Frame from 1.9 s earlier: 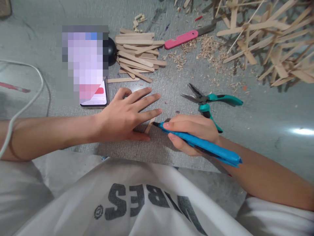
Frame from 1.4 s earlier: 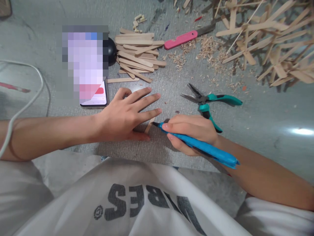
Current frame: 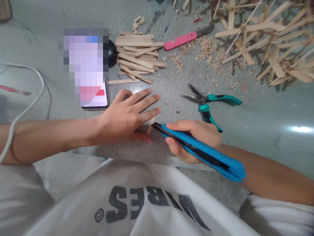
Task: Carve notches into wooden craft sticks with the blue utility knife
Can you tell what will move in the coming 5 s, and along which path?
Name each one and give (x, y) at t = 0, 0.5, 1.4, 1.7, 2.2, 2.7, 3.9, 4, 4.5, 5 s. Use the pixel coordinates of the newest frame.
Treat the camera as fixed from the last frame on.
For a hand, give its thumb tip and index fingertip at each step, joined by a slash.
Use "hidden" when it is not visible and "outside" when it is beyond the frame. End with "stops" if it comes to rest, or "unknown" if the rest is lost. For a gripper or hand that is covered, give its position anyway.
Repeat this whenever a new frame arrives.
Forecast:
blue utility knife: (199, 150) (205, 146) (207, 142) (206, 142) (207, 141) (205, 147) (207, 162) (212, 167) (243, 148) (238, 132)
wooden craft stick: (151, 125) (154, 119) (156, 115) (156, 115) (156, 115) (157, 115) (161, 107) (164, 107) (178, 94) (174, 97)
left hand: (150, 136)/(159, 112) (149, 139)/(155, 115) (142, 153)/(161, 126) unknown
right hand: (167, 134)/(165, 128) (173, 130)/(170, 125) (175, 126)/(174, 121) (175, 126)/(173, 121) (174, 125)/(174, 121) (172, 125)/(168, 122) (175, 138)/(175, 128) (179, 141)/(184, 132) (207, 127)/(216, 118) (201, 123)/(209, 107)

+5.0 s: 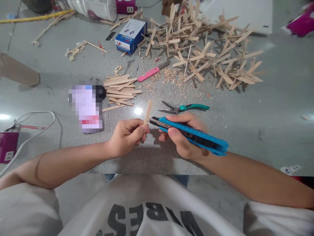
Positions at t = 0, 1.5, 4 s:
blue utility knife: (189, 134) (189, 148) (194, 135)
left hand: (151, 128)/(147, 135) (148, 130)/(147, 139) (156, 131)/(153, 130)
right hand: (167, 131)/(166, 120) (162, 137)/(159, 130) (169, 132)/(169, 120)

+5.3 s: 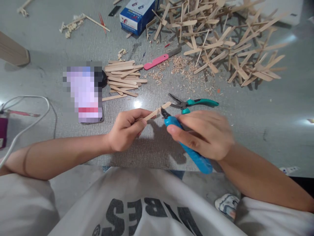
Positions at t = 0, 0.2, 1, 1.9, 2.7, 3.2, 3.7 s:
blue utility knife: (187, 142) (200, 137) (211, 126) (198, 134) (186, 143) (192, 137) (195, 168)
wooden craft stick: (156, 112) (160, 120) (150, 126) (156, 123) (157, 125) (157, 120) (154, 133)
left hand: (150, 119)/(156, 120) (151, 126)/(157, 128) (153, 149)/(152, 139) (152, 156)/(164, 128) (152, 156)/(160, 130) (152, 149)/(161, 129) (162, 121)/(150, 127)
right hand: (170, 130)/(166, 135) (171, 131)/(174, 122) (183, 113)/(184, 100) (170, 122)/(166, 120) (164, 125)/(157, 127) (168, 122)/(163, 119) (167, 148)/(163, 151)

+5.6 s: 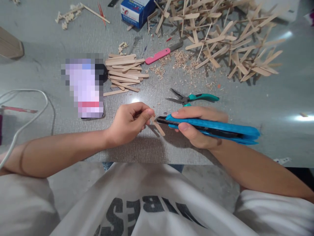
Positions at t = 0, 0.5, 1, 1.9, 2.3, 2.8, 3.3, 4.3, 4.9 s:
blue utility knife: (209, 128) (208, 126) (214, 125) (210, 130) (206, 129) (213, 132) (202, 133) (206, 132) (190, 145)
left hand: (154, 110)/(151, 118) (156, 114)/(152, 123) (154, 112)/(152, 120) (153, 111)/(151, 119) (154, 112)/(152, 121) (154, 111)/(151, 121) (150, 115)/(148, 115) (150, 168)/(168, 129) (151, 166)/(165, 129)
right hand: (175, 125)/(171, 117) (174, 123)/(167, 119) (175, 126)/(171, 117) (173, 131)/(166, 131) (173, 125)/(168, 119) (177, 127)/(170, 122) (169, 126)/(165, 124) (171, 124)/(168, 121) (164, 130)/(160, 130)

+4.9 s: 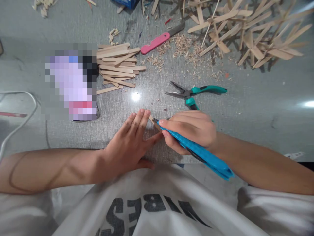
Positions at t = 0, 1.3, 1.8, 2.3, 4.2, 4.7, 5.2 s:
blue utility knife: (193, 148) (227, 147) (219, 122) (223, 128) (233, 118) (223, 138) (215, 135)
wooden craft stick: (155, 125) (160, 131) (160, 130) (160, 132) (159, 129) (159, 130) (153, 132)
left hand: (151, 166)/(164, 128) (160, 119)/(148, 130) (157, 116)/(147, 129) (158, 118)/(147, 129) (153, 116)/(146, 128) (154, 115)/(146, 128) (152, 117)/(142, 129)
right hand: (163, 131)/(158, 132) (181, 131)/(173, 130) (182, 119)/(172, 113) (178, 124)/(174, 115) (188, 123)/(177, 117) (176, 131)/(172, 127) (172, 145)/(165, 146)

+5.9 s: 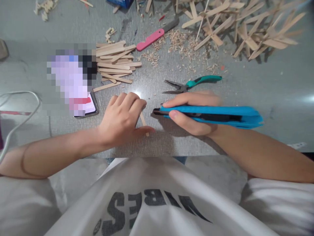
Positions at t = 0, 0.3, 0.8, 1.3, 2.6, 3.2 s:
blue utility knife: (209, 115) (203, 118) (208, 115) (200, 118) (194, 120) (196, 117)
wooden craft stick: (144, 123) (144, 125) (143, 105) (148, 107) (149, 114) (149, 111)
left hand: (156, 130)/(142, 108) (151, 126)/(139, 119) (138, 113)/(140, 113) (144, 111)/(151, 102) (146, 120)/(150, 110) (148, 117)/(152, 100)
right hand: (168, 113)/(163, 111) (166, 116)/(162, 114) (169, 112)/(163, 109) (166, 113)/(160, 110) (157, 117)/(151, 117) (163, 111)/(158, 109)

